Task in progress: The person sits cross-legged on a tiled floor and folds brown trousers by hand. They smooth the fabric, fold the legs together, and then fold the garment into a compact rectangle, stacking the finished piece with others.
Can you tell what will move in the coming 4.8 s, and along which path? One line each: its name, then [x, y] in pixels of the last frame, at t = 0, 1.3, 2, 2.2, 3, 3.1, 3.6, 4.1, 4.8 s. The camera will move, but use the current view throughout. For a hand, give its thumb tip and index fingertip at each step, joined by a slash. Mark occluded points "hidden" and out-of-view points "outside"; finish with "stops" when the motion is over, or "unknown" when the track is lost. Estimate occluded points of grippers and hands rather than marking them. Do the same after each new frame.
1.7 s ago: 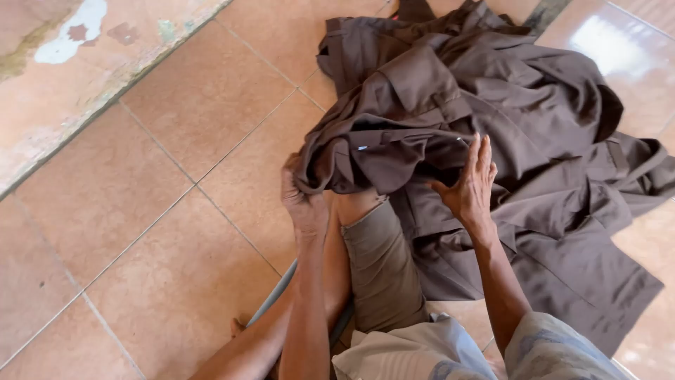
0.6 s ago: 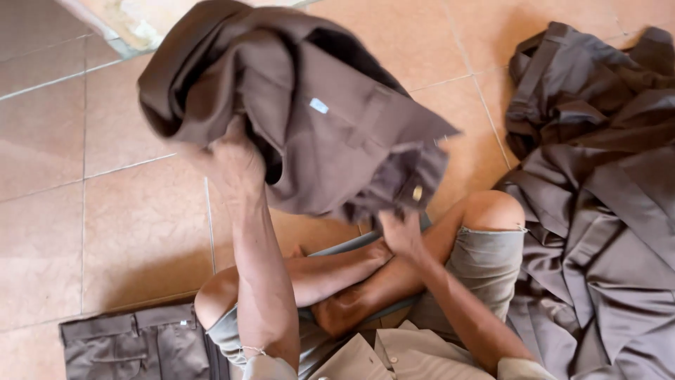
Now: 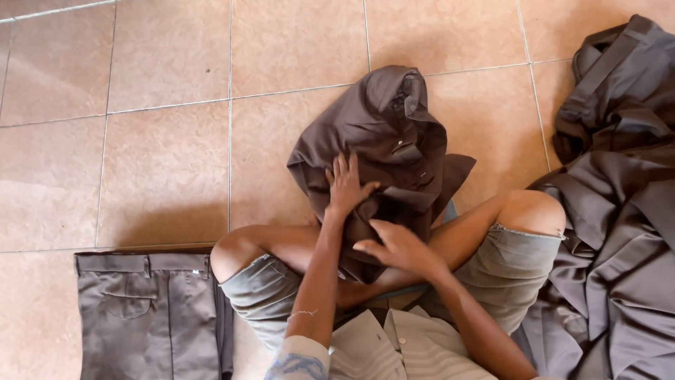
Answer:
brown trousers: [378, 158] [372, 160] [356, 174] [361, 171] [367, 167] [367, 166] [319, 168] [320, 151] [353, 140]
left hand: [379, 186]/[354, 152] [394, 198]/[396, 178] [255, 157]/[263, 159] [289, 142]/[284, 132] [383, 186]/[392, 166] [406, 209]/[397, 165] [216, 173]/[218, 180] [207, 182]/[208, 183] [181, 192]/[184, 198]
right hand: [356, 245]/[368, 221] [406, 190]/[413, 168] [415, 187]/[419, 191] [431, 170]/[433, 181] [409, 199]/[411, 184] [410, 193]/[409, 181] [359, 255]/[365, 193] [460, 130]/[456, 96] [422, 180]/[420, 163]

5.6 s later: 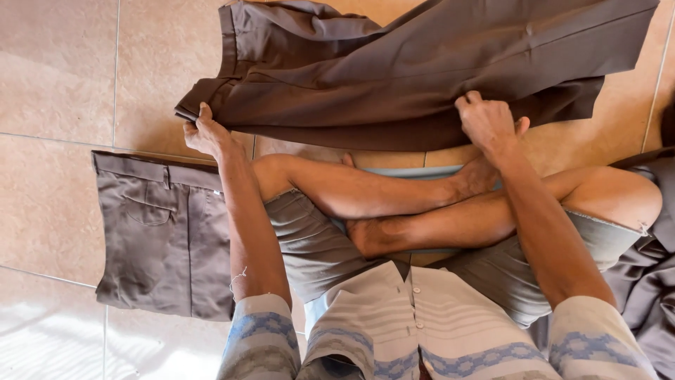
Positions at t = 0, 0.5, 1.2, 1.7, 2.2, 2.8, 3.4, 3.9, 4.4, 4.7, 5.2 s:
brown trousers: [411, 76] [404, 80] [415, 62] [426, 57] [388, 75] [372, 92] [395, 52] [382, 67] [376, 70] [364, 67] [334, 67]
left hand: [208, 105]/[193, 108] [200, 108]/[188, 116] [214, 106]/[191, 130] [449, 92]/[449, 78] [280, 52]/[279, 39] [267, 74]/[266, 88] [308, 108]/[310, 104] [313, 128]/[314, 111] [346, 132]/[344, 100] [364, 139]/[365, 110] [365, 142]/[366, 113]
right hand: [466, 114]/[466, 106] [442, 153]/[453, 146] [503, 82]/[494, 81] [509, 77]/[499, 75] [498, 86]/[499, 66] [539, 80]/[530, 66] [544, 114]/[529, 97] [554, 93]/[558, 98] [552, 90]/[551, 92] [545, 41]/[544, 29] [452, 84]/[475, 78]

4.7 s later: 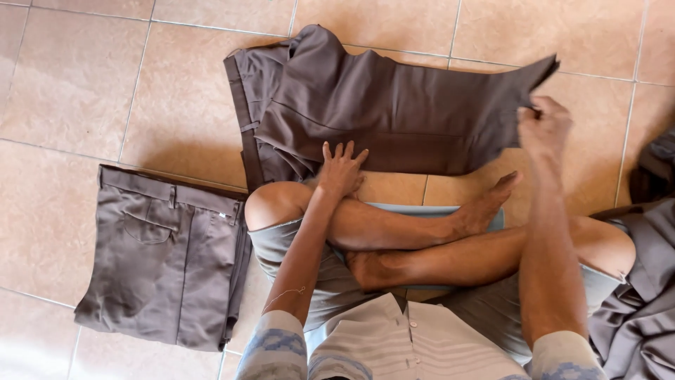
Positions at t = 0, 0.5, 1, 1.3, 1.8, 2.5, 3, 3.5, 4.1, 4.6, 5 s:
brown trousers: [369, 114] [341, 110] [396, 113] [402, 114] [383, 109] [400, 125] [401, 122] [399, 124] [361, 119] [354, 119] [355, 118]
left hand: [363, 177]/[366, 150] [364, 180]/[367, 154] [376, 158]/[363, 146] [356, 173]/[353, 152] [361, 175]/[360, 154] [358, 176]/[346, 152] [401, 151]/[382, 151] [400, 147]/[394, 146] [387, 128]/[390, 142] [404, 143]/[396, 141] [392, 146]/[385, 144]
right hand: [527, 109]/[526, 99] [446, 135]/[466, 132] [560, 137]/[593, 134] [509, 146]/[531, 137] [456, 116]/[448, 97] [544, 160]/[542, 159] [541, 160]/[550, 154] [541, 157]/[548, 160] [415, 132]/[413, 123] [466, 155]/[476, 155] [443, 156]/[456, 155]

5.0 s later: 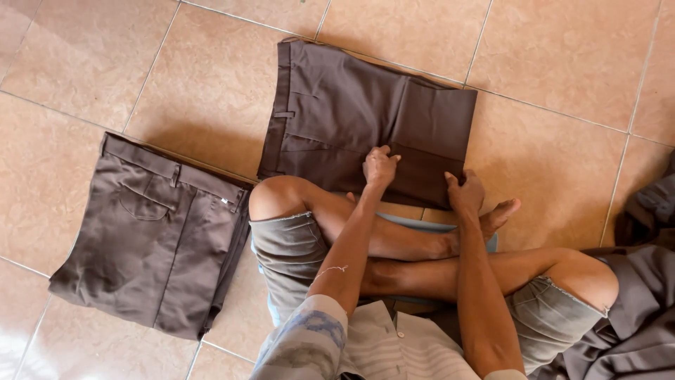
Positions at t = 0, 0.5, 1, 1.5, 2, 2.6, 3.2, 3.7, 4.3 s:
brown trousers: [367, 125] [390, 131] [364, 124] [412, 139] [415, 138] [416, 137] [422, 138] [386, 123] [405, 126]
left hand: [399, 156]/[392, 154] [429, 143]/[422, 140] [295, 131]/[293, 134] [354, 155]/[327, 132] [364, 172]/[351, 140] [357, 161]/[343, 156] [375, 163]/[364, 157] [312, 146]/[308, 141] [378, 197]/[364, 182]
right hand: [447, 173]/[458, 174] [488, 171]/[482, 182] [410, 159]/[421, 161] [452, 161]/[486, 155] [438, 159]/[460, 140] [440, 157]/[462, 139] [375, 134]/[392, 140] [359, 106]/[360, 85] [452, 168]/[469, 174]

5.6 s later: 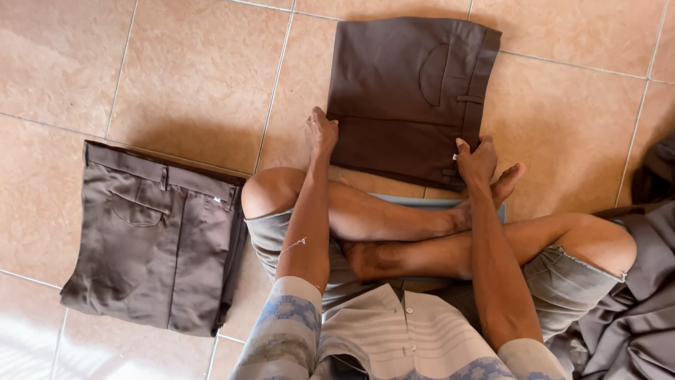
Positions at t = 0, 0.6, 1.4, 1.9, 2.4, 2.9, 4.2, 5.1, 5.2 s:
brown trousers: [409, 103] [411, 104] [195, 166] [145, 243] [148, 240] stops
left hand: [335, 122]/[324, 118] [345, 121]/[327, 113] [100, 233]/[84, 259] [141, 314]/[154, 321] [161, 311]/[170, 320] [161, 312]/[117, 354] outside [668, 310]/[673, 267] [667, 304]/[668, 278]
right hand: [458, 140]/[479, 138] [459, 131]/[478, 134] [264, 103]/[280, 103] [191, 181]/[195, 172] [194, 176]/[196, 168] [177, 182]/[182, 158] outside [586, 295]/[584, 307] [576, 303]/[593, 302]

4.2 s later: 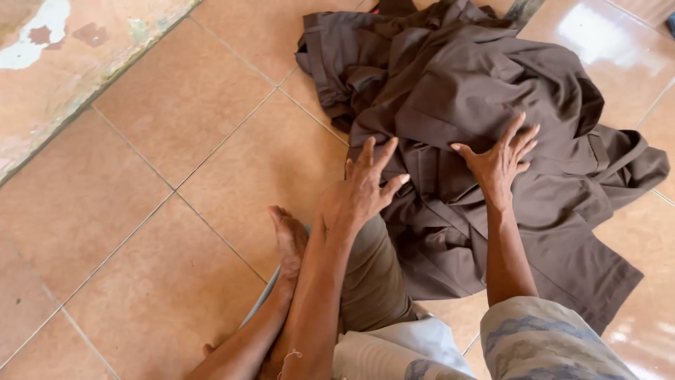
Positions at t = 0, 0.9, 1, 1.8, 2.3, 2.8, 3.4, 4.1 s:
brown trousers: [464, 148] [447, 183] [447, 183] [313, 176] [232, 247] [208, 259] [180, 314] [204, 319]
left hand: [404, 178]/[396, 142] [403, 193]/[385, 165] [402, 190]/[392, 172] [249, 218]/[244, 205] [168, 331]/[164, 350] [249, 312]/[178, 302] [133, 353]/[122, 351] [191, 338]/[190, 324]
right hand: [451, 149]/[524, 116] [376, 236]/[386, 240] [380, 244]/[389, 228] [327, 168]/[308, 138] [193, 288]/[168, 250] [247, 229]/[247, 195] [167, 263]/[202, 240] [172, 309]/[179, 267]

